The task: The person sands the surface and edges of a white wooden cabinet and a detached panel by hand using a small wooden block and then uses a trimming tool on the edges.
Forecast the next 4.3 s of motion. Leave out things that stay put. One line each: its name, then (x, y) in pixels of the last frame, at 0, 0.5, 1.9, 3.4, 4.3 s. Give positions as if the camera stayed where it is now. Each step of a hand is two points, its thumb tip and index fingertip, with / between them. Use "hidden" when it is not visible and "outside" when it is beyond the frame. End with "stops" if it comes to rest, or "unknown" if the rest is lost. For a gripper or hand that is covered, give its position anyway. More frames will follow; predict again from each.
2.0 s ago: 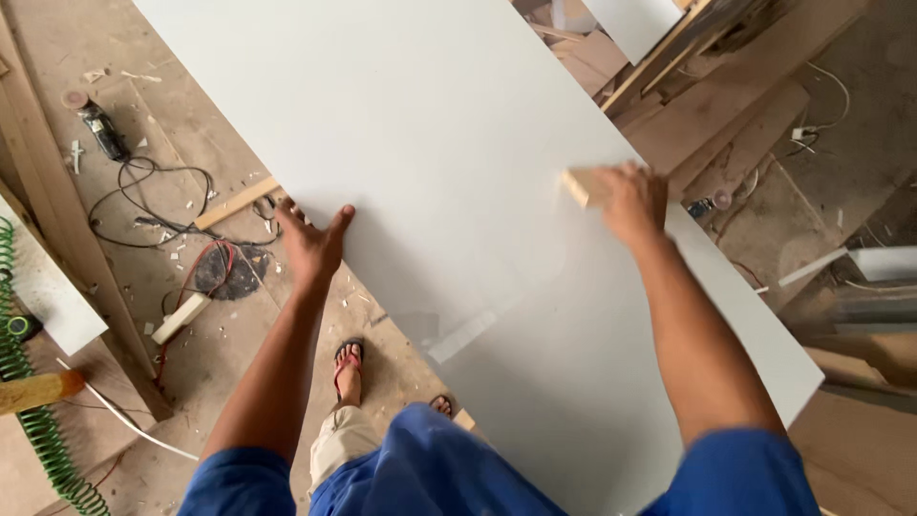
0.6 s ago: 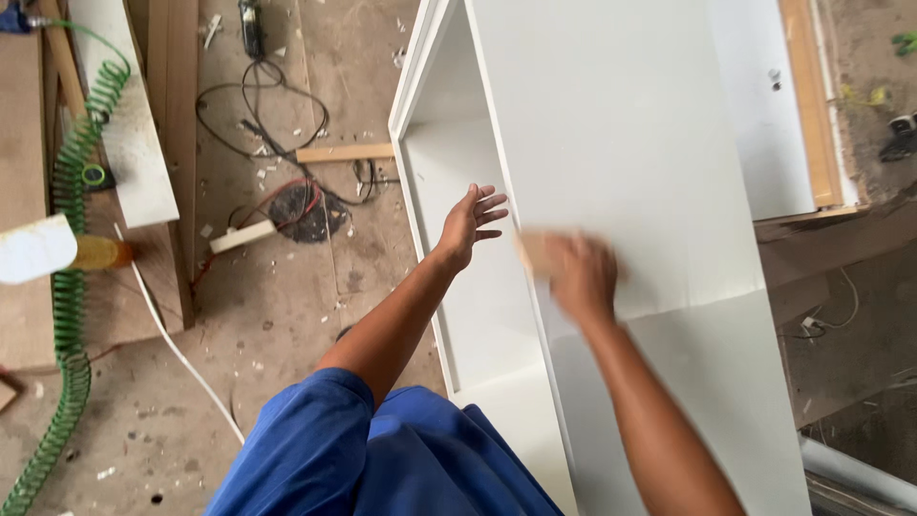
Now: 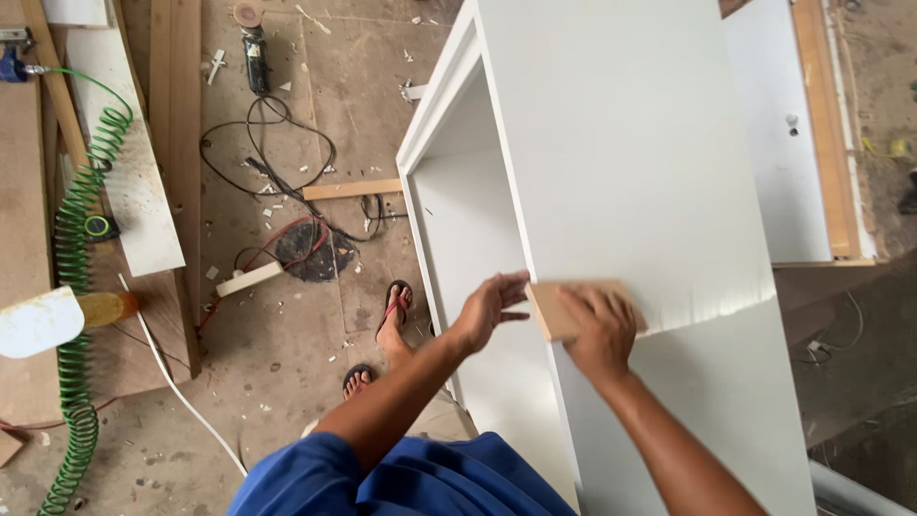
small wooden sanding block: (582, 308) (513, 15) (649, 197) (674, 36) (700, 6)
left hand: (499, 275)/(527, 273) (502, 282)/(524, 269) (512, 180)/(496, 174) outside outside
right hand: (569, 317)/(558, 292) (506, 34)/outside (635, 205)/(630, 177) (657, 40)/(664, 13) outside

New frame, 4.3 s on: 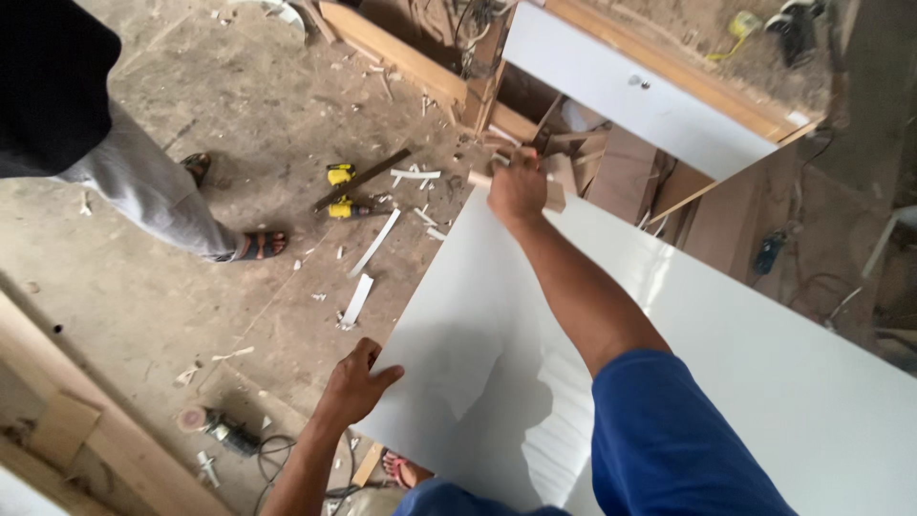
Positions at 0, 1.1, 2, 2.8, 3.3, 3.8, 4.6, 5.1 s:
small wooden sanding block: (516, 183) (610, 429) outside (703, 460) outside outside (681, 314) (608, 270)
left hand: (398, 370)/(375, 366) (364, 408)/(338, 434) (360, 374)/(347, 399) (443, 445)/(434, 455) (458, 466)/(414, 457) (478, 380)/(419, 362) (461, 356)/(405, 337) (444, 343)/(403, 336)
right hand: (503, 185)/(495, 168) (603, 423)/(605, 396) outside (684, 460)/(670, 429) outside outside/(881, 506) (695, 328)/(664, 307) (617, 297)/(589, 264)

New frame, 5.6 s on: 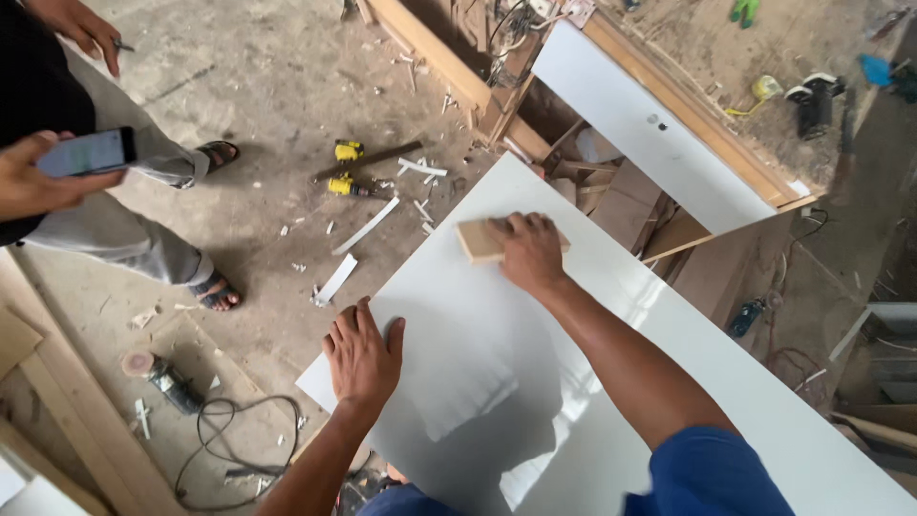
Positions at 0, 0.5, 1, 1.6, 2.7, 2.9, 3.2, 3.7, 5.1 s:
small wooden sanding block: (507, 238) (517, 158) (375, 328) (384, 415) outside outside outside (619, 455) hidden
left hand: (402, 320)/(365, 303) (395, 317)/(360, 297) (299, 373)/(291, 375) outside outside (502, 511)/(477, 515) (502, 510)/(478, 509) outside/(489, 514) (337, 325)/(333, 333)
right hand: (507, 245)/(495, 222) (522, 173)/(524, 166) (375, 329)/(374, 321) (401, 428)/(358, 413) outside outside outside (621, 471)/(595, 446) unknown

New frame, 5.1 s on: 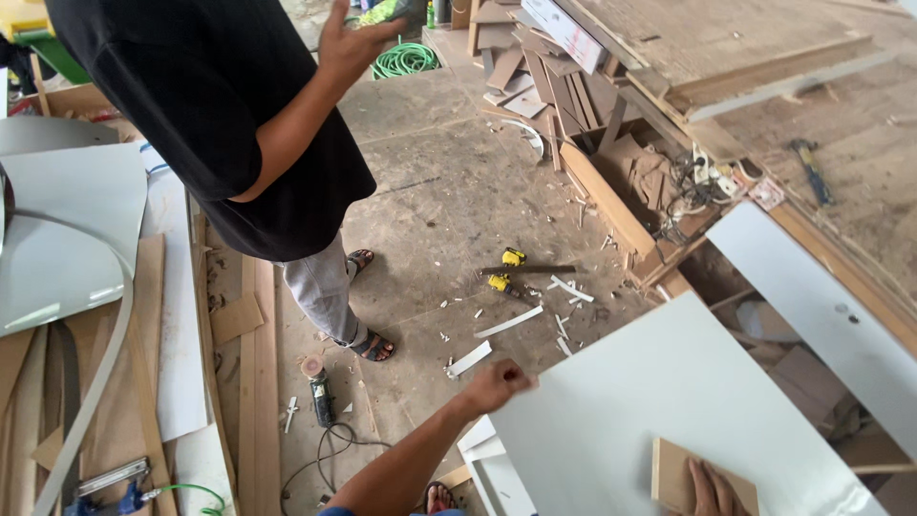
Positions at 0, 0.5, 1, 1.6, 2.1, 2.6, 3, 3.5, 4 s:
small wooden sanding block: hidden hidden (669, 397) (673, 406) (627, 392) (654, 344) (710, 374) (653, 335) (692, 362)
left hand: (527, 379)/(518, 386) (533, 406)/(521, 402) (514, 414)/(508, 413) (552, 371)/(557, 368) (561, 344)/(562, 348) (681, 290)/(684, 295) (671, 320)/(672, 325) (666, 313)/(664, 323) (650, 255)/(644, 275)

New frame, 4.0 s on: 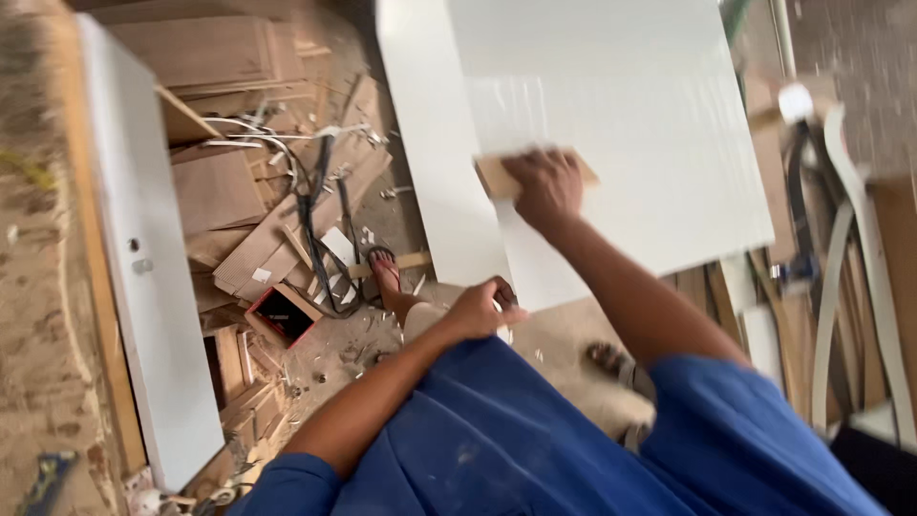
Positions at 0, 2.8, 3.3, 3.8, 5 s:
small wooden sanding block: (533, 173) (630, 74) (639, 246) (688, 228) (698, 255)
left hand: (523, 313)/(509, 296) outside unknown
right hand: (525, 185)/(504, 164) (624, 74)/(625, 59) (636, 237)/(638, 229) (678, 236)/(687, 210) (678, 254)/(698, 239)

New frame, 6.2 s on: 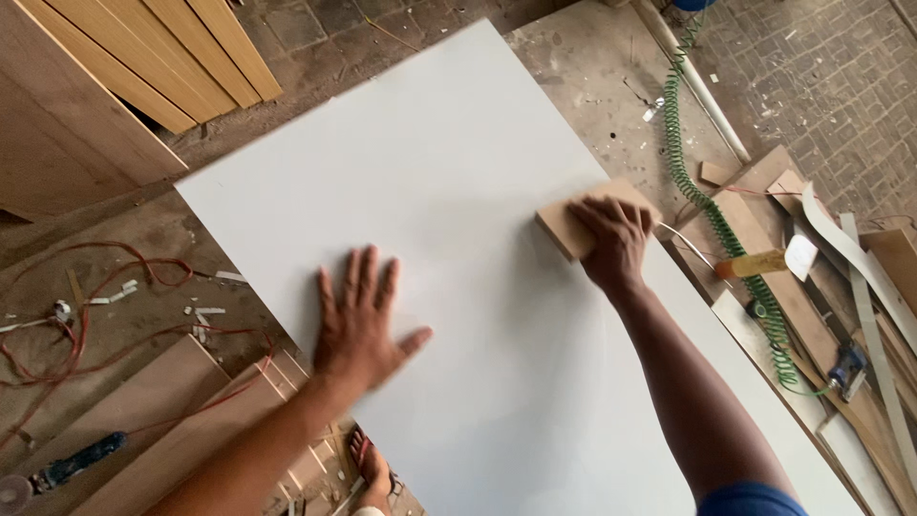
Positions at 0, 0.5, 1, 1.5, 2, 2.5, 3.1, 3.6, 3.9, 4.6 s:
small wooden sanding block: (596, 219) (507, 86) (564, 424) (462, 112) (482, 100) (311, 154) outside outside outside outside
left hand: (431, 327)/(392, 255) (435, 328)/(394, 256) (410, 301)/(363, 253) (411, 317)/(374, 261) (420, 315)/(378, 247) (425, 333)/(397, 264) outside outside outside outside
right hand: (581, 229)/(572, 202) (512, 97)/(482, 77) (568, 444)/(533, 407) (463, 127)/(440, 98) (486, 96)/(489, 101) (325, 168)/(320, 161) outside outside outside outside

